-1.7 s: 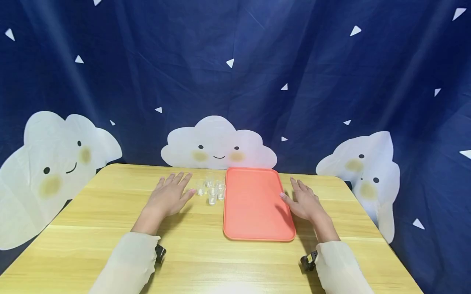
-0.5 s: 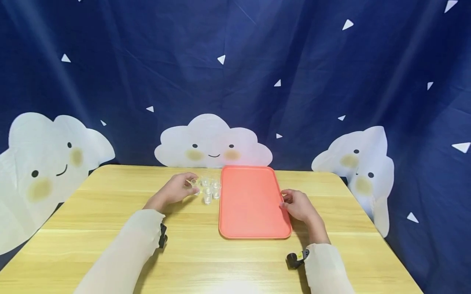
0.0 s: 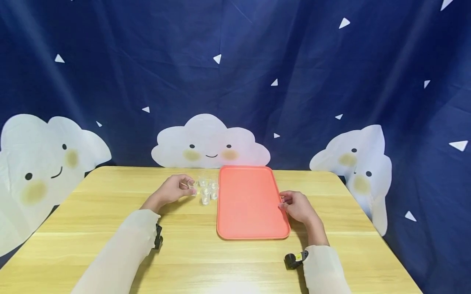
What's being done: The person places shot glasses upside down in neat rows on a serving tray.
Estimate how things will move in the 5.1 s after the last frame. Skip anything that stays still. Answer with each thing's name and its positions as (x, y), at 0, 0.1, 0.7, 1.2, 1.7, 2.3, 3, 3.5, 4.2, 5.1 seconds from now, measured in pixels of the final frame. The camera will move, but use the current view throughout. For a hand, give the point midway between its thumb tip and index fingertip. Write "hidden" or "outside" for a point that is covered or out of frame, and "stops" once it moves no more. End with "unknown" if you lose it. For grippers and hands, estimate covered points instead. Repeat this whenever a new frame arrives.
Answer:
clear shot glass: (194, 188) (193, 188) (187, 187) (185, 170) (198, 159) (217, 155) (240, 161) (248, 168) (251, 177) (257, 180)
left hand: (192, 189) (192, 189) (187, 184) (186, 172) (196, 162) (215, 157) (243, 164) (250, 171) (253, 178) (257, 183)

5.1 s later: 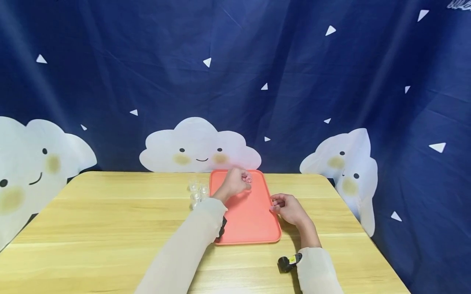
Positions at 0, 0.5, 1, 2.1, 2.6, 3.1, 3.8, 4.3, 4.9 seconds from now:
clear shot glass: (248, 183) (252, 185) (254, 187) stops
left hand: (248, 186) (252, 188) (254, 190) (256, 180) (234, 172) (207, 167) (189, 168) (185, 171) (185, 176)

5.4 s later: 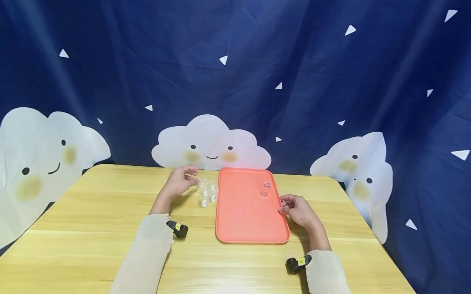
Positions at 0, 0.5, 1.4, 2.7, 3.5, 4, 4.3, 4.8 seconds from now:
clear shot glass: (202, 182) (202, 182) (202, 181) (199, 177) (207, 163) (219, 163) (227, 167) (240, 173)
left hand: (196, 176) (199, 179) (201, 181) (198, 176) (205, 163) (216, 166) (228, 170) (241, 176)

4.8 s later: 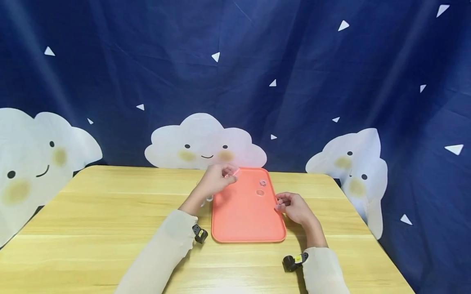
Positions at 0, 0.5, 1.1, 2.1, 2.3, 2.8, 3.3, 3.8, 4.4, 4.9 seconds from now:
clear shot glass: (235, 172) (242, 175) (242, 178) (247, 184) (248, 185) stops
left hand: (236, 175) (242, 179) (244, 179) (248, 187) (248, 189) (247, 190) (247, 185) (242, 176) (227, 174) (214, 184)

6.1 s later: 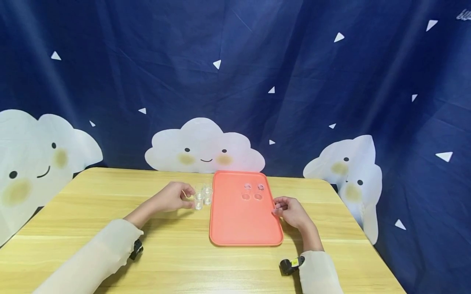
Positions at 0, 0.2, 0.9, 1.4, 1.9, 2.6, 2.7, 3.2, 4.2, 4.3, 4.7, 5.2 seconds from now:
clear shot glass: (198, 202) (198, 202) (199, 203) (200, 203) (200, 201) (199, 195) (199, 193) (206, 179) (220, 173) (221, 173) (225, 174) (229, 178)
left hand: (193, 202) (192, 205) (197, 209) (200, 209) (198, 209) (195, 199) (196, 196) (203, 181) (219, 176) (221, 177) (225, 180) (229, 183)

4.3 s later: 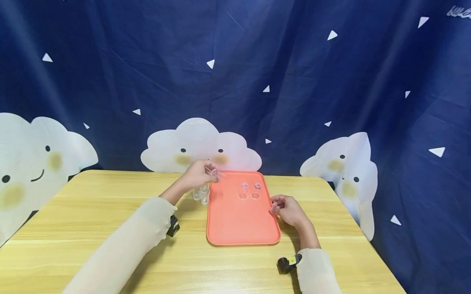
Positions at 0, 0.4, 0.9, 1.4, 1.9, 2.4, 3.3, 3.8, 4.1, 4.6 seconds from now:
clear shot glass: (217, 173) (221, 174) (226, 178) (229, 183) (230, 188) stops
left hand: (217, 177) (222, 179) (226, 182) (227, 186) (230, 191) (229, 191) (216, 179) (198, 182) (194, 186) (193, 193)

